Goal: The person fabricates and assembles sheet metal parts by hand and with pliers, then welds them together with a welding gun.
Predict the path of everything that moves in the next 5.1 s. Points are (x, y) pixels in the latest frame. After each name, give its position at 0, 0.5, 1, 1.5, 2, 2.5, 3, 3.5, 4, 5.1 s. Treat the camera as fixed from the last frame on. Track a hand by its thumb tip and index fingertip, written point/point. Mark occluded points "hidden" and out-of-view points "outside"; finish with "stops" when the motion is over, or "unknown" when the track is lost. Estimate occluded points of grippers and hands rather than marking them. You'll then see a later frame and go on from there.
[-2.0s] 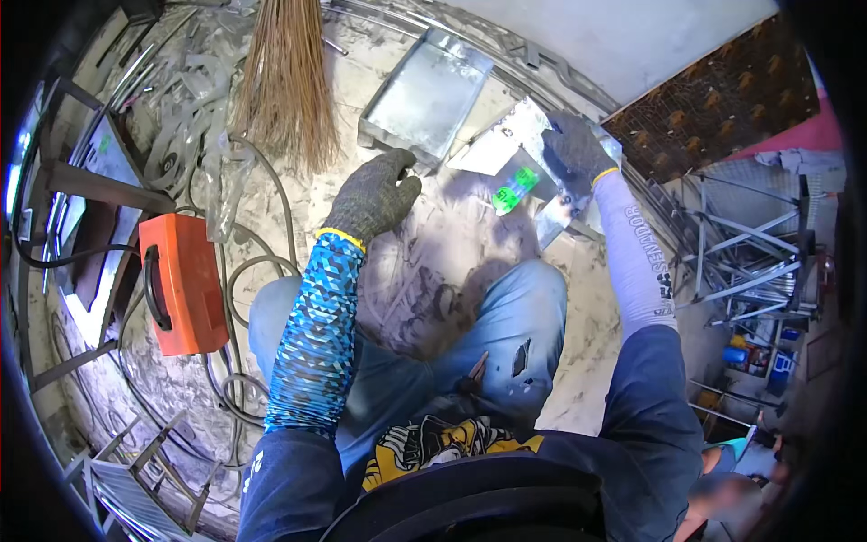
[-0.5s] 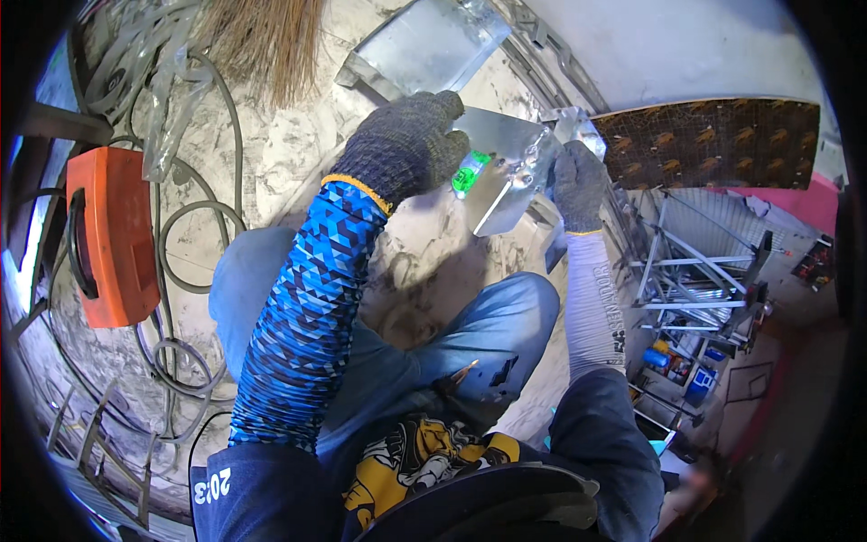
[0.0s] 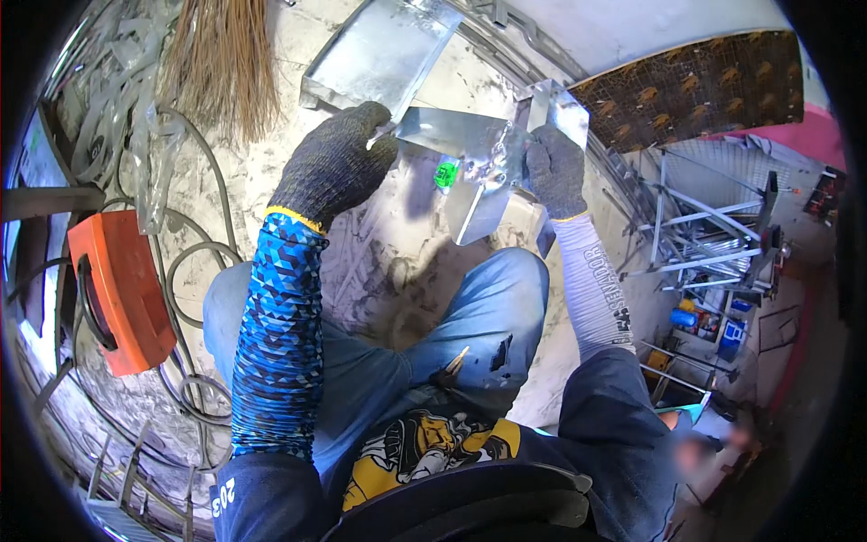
welded sheet metal tray with green sticker: (467, 156) (477, 165) (441, 177) (285, 273) (277, 200) (309, 178) (306, 170) (311, 173) (298, 145) (338, 179)
left hand: (388, 142)/(382, 115) (369, 156)/(360, 133) (266, 94)/(257, 78) (150, 222)/(135, 201) (204, 205)/(176, 171) (269, 163)/(241, 118) (275, 159)/(245, 121) (285, 148)/(248, 118) (397, 223)/(396, 162) (435, 241)/(412, 154)
right hand: (531, 138)/(534, 143) (500, 136)/(504, 130) (477, 107)/(477, 113) (259, 203)/(281, 170) (403, 103)/(403, 85) (467, 232)/(472, 219) (463, 242)/(469, 227) (467, 239)/(472, 224) (472, 238)/(475, 223) (438, 159)/(433, 143)

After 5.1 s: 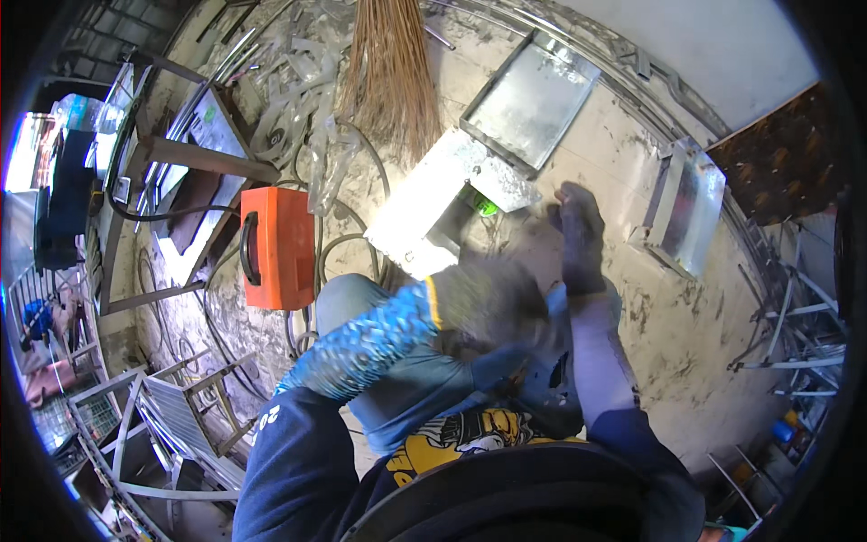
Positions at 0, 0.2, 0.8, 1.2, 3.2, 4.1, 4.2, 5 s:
welded sheet metal tray with green sticker: (440, 194) (440, 194) (470, 234) (432, 248) (405, 239) (275, 355) (279, 367) (426, 331)
left hand: (520, 264)/(517, 197) (512, 238)/(516, 186) (461, 208)/(433, 166) (504, 325)/(495, 282) (576, 240)/(566, 220) (332, 266)/(329, 254) (335, 272)/(326, 257) (349, 245)/(346, 224)
right hand: (556, 205)/(555, 191) (544, 193)/(535, 183) (539, 182)/(536, 169) (495, 168)/(501, 140) (525, 149)/(518, 157) (395, 322)/(398, 247) (394, 338)/(394, 262) (384, 171)/(364, 141)

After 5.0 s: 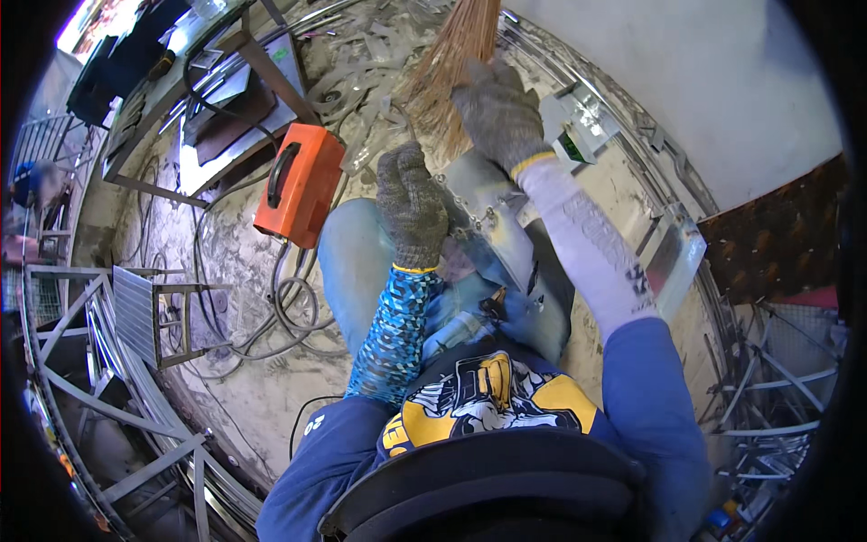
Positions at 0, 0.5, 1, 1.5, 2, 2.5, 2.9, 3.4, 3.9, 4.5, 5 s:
welded sheet metal tray with green sticker: (490, 196) (480, 230) (500, 170) (501, 172) (519, 165) (525, 162) (545, 173) (533, 182) (540, 201) (508, 217) (497, 203)
left hand: (414, 162)/(415, 149) (412, 166)/(412, 153) (390, 134)/(400, 125) (382, 143)/(386, 125) (348, 139)/(377, 133) (390, 126)/(416, 142) (492, 133)/(476, 112) (497, 161)/(473, 142) (502, 178)/(497, 171) (485, 181)/(484, 175) (440, 147)/(462, 158)
right hand: (455, 124)/(448, 99) (448, 170)/(459, 137) (644, 145)/(643, 130) (650, 165)/(636, 160) (646, 196)/(637, 187) (593, 207)/(601, 176) (521, 210)/(544, 181) (515, 225)/(536, 204) (516, 248)/(539, 228) (538, 188)/(546, 176) (580, 201)/(600, 187)

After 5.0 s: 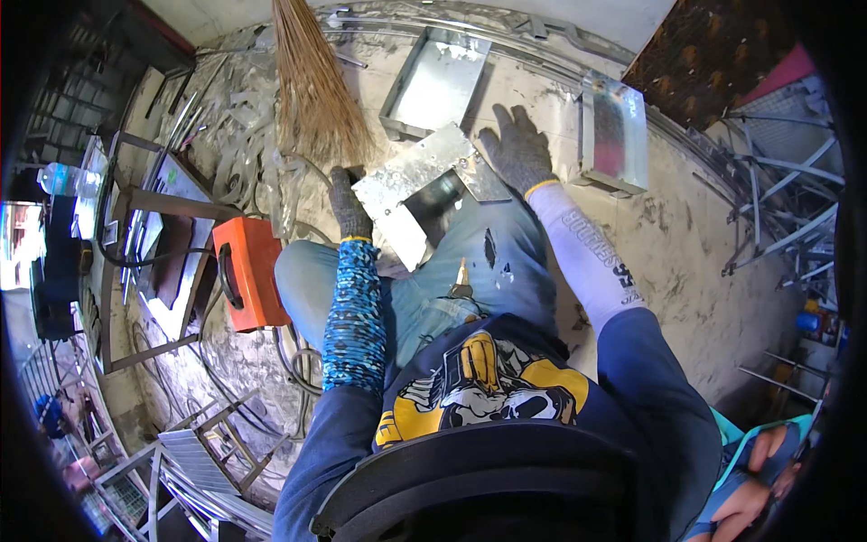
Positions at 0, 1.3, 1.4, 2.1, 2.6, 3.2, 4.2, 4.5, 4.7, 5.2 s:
welded sheet metal tray with green sticker: (420, 183) (445, 174) (445, 174) (438, 177) (448, 169) (445, 182) (439, 184) (444, 177) (442, 178) (442, 186)
welded sheet metal tray with pointed legs: (612, 133) (612, 133) (612, 133) (612, 133) (612, 133) (612, 133) (612, 133) (622, 140) (622, 153) (631, 224)
left hand: (339, 167)/(365, 164) (421, 148)/(410, 139) (421, 148)/(410, 139) (419, 147)/(411, 146) (426, 145)/(414, 143) (455, 157)/(428, 106) (440, 138)/(419, 146) stops
right hand: (491, 136)/(504, 110) (491, 133)/(507, 107) (511, 128)/(530, 104) (466, 136)/(484, 110) (527, 177)/(533, 174) (529, 182)/(534, 184) (614, 173)/(621, 154) (621, 197)/(623, 185) (620, 192)/(624, 191) (678, 197)/(681, 204)

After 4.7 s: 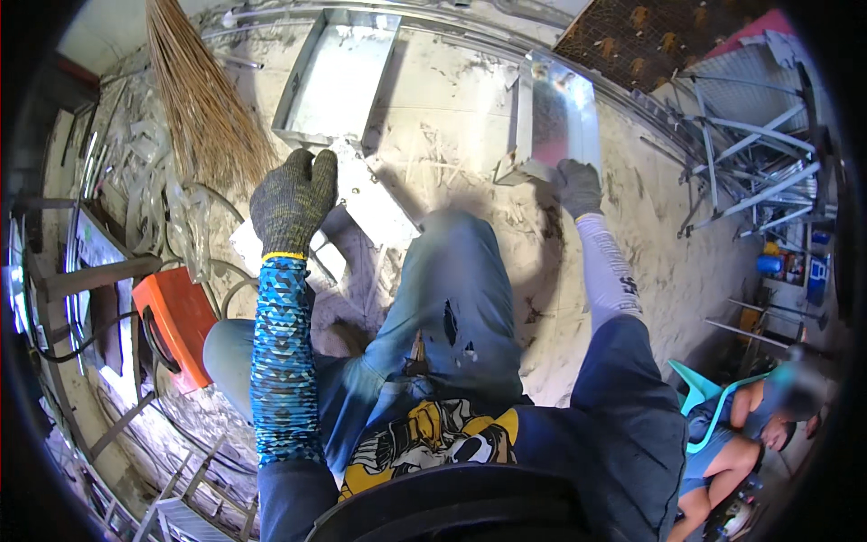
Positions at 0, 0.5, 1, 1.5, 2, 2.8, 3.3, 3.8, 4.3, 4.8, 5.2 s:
welded sheet metal tray with green sticker: (341, 201) (345, 210) (333, 181) (469, 73) (471, 90) (439, 73) stops
welded sheet metal tray with pointed legs: (555, 122) (574, 201) (564, 208) (563, 206) (563, 207) (572, 212) (478, 174) (439, 182) (411, 167) (431, 182) (449, 189)
left hand: (329, 157)/(310, 171) (329, 149)/(307, 165) (296, 46)/(284, 97) (542, 44)/(531, 8) (490, 138)/(486, 126) (401, 199)/(391, 186) (361, 201)/(356, 189) (415, 143)/(393, 98) (391, 99)/(364, 64) (403, 233)/(384, 209) (357, 202)/(353, 175)
right hand: (558, 169)/(563, 167) (629, 170)/(631, 176) (617, 184)/(619, 186) (619, 186)/(618, 191) (619, 189)/(620, 192) (622, 182)/(622, 191) (501, 120)/(513, 133) (438, 133)/(445, 131) (452, 133)/(452, 124) (444, 136)/(451, 131) (531, 95)/(522, 84)

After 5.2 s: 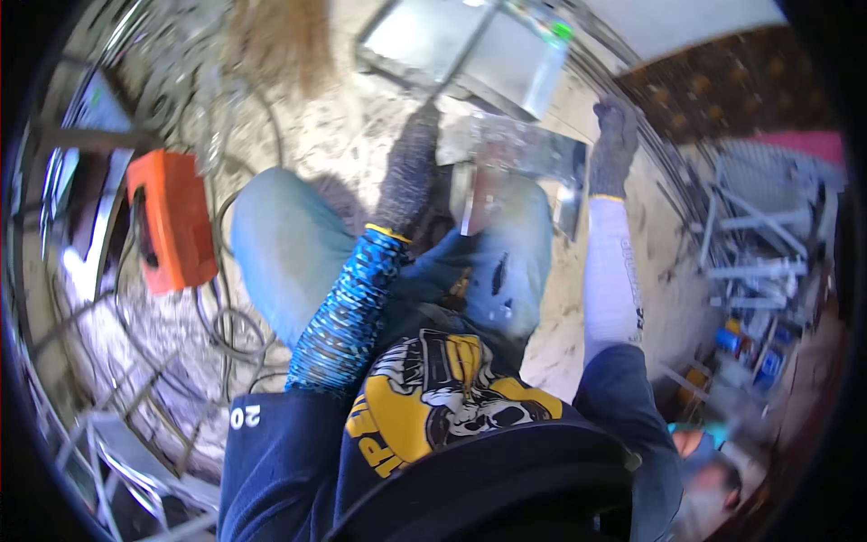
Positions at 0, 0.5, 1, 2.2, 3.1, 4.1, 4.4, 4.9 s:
welded sheet metal tray with pointed legs: (508, 160) (537, 160) (512, 154) (446, 134) (449, 103) (452, 93) (465, 97) (464, 169)
left hand: (434, 138)/(433, 113) (505, 118)/(480, 87) (492, 126)/(466, 96) (410, 74)/(391, 98) (290, 71)/(295, 80) (220, 83)/(263, 59) (246, 83)/(290, 66) (402, 117)/(414, 114)
right hand: (608, 111)/(603, 99) (588, 178)/(595, 164) (550, 140)/(576, 113) (495, 97)/(504, 85) (571, 52)/(582, 34) (573, 92)/(568, 70) (593, 76)/(602, 49) (527, 78)/(521, 112)

